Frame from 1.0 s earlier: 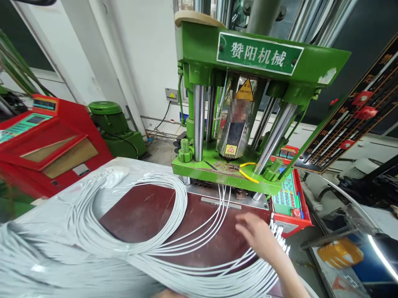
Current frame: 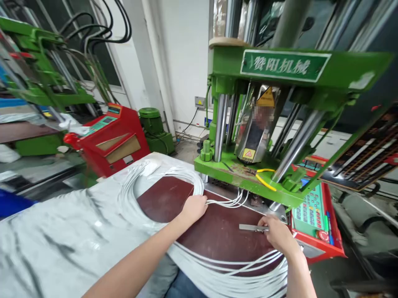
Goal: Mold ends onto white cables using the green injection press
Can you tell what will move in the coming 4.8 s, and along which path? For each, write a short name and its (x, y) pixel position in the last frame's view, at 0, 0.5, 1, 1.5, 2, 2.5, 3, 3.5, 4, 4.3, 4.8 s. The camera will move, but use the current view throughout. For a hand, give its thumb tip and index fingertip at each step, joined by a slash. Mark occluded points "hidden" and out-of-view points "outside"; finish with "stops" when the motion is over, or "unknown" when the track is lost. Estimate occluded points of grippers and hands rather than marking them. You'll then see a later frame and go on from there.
flat metal jig bar: (254, 228) (244, 222) stops
bunch of four white cables: (224, 203) (233, 210) stops
bunch of four white cables: hidden (232, 263) (236, 263) (234, 261) (220, 245) (223, 260) (215, 253) (227, 264) (211, 297) outside (263, 294)
left hand: (210, 203)/(205, 204) (213, 251)/(206, 245) (199, 263)/(194, 271) (200, 262)/(198, 264) (202, 237)/(198, 245) (187, 255)/(182, 262) (181, 248)/(183, 249) (217, 266)/(214, 270) (220, 273)/(214, 285) outside (271, 283)/outside
right hand: (273, 232)/(262, 229) (252, 237)/(251, 238) (275, 248)/(282, 259) (271, 246)/(275, 249) (239, 261)/(237, 247) (255, 257)/(246, 245) (244, 258)/(242, 247) (241, 267)/(235, 249) (270, 246)/(271, 256) (244, 261)/(246, 249) (263, 249)/(245, 254)

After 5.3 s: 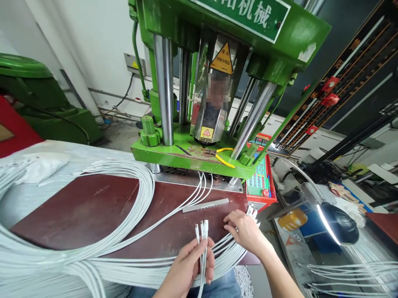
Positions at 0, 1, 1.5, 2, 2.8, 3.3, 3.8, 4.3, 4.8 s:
flat metal jig bar: (205, 205) (212, 206) (216, 225) (211, 222) (215, 226) (213, 224) stops
bunch of four white cables: (203, 248) (203, 251) (203, 254) (204, 253) (201, 258) (204, 258) (203, 261) stops
left hand: (209, 238)/(213, 247) (212, 241)/(209, 259) (218, 249)/(214, 265) (218, 248)/(214, 262) (213, 249)/(211, 261) (213, 245)/(211, 258) (210, 247)/(205, 262) (207, 245)/(202, 258) (210, 243)/(204, 256)
right hand: (227, 228)/(225, 228) (213, 213)/(212, 207) (215, 219)/(207, 212) (211, 221)/(204, 213) (215, 222)/(207, 215) (214, 224)/(207, 216) stops

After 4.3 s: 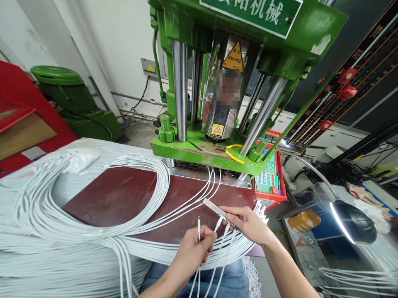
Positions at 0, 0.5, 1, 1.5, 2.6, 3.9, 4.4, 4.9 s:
flat metal jig bar: (222, 214) (221, 215) (232, 214) (228, 215) (216, 212) stops
bunch of four white cables: (203, 192) (203, 192) (203, 192) (203, 192) (203, 192) (206, 184) (202, 180) (211, 204)
bunch of four white cables: (213, 246) (213, 247) (220, 250) (220, 249) (215, 244) (212, 237) stops
left hand: (217, 232)/(213, 244) (220, 231)/(214, 242) (212, 224)/(208, 235) (213, 228)/(208, 238) (209, 227)/(207, 235) (212, 168)/(218, 170) (210, 167)/(213, 170) (215, 207)/(221, 218)
right hand: (225, 215)/(217, 207) (225, 216)/(217, 208) (233, 212)/(223, 208) (229, 214)/(220, 207) (219, 221)/(211, 211) unknown

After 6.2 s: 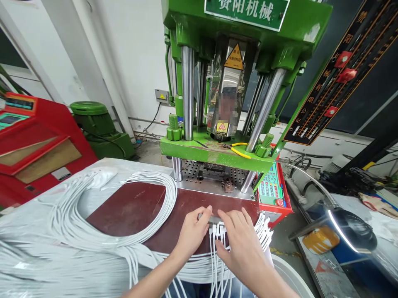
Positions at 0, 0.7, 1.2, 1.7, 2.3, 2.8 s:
flat metal jig bar: (215, 219) (235, 230) (231, 209) (231, 189) (214, 196) (222, 201)
bunch of four white cables: (222, 252) (234, 263) (231, 249) (188, 224) (158, 200) hidden
bunch of four white cables: (212, 257) (212, 257) (212, 257) (212, 257) (212, 257) (214, 248)
left hand: (213, 207)/(213, 220) (225, 212)/(223, 227) (230, 227)/(244, 246) (200, 235)/(213, 250) (166, 197)/(164, 202) (211, 296)/outside
right hand: (224, 239)/(218, 213) (282, 261)/(281, 252) (231, 213)/(231, 218) (232, 190)/(234, 200) (215, 200)/(221, 200) (222, 224)/(219, 220)

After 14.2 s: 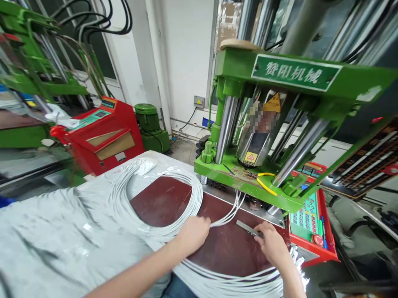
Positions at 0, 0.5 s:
right hand: (259, 235)/(254, 232) (250, 238)/(248, 230)

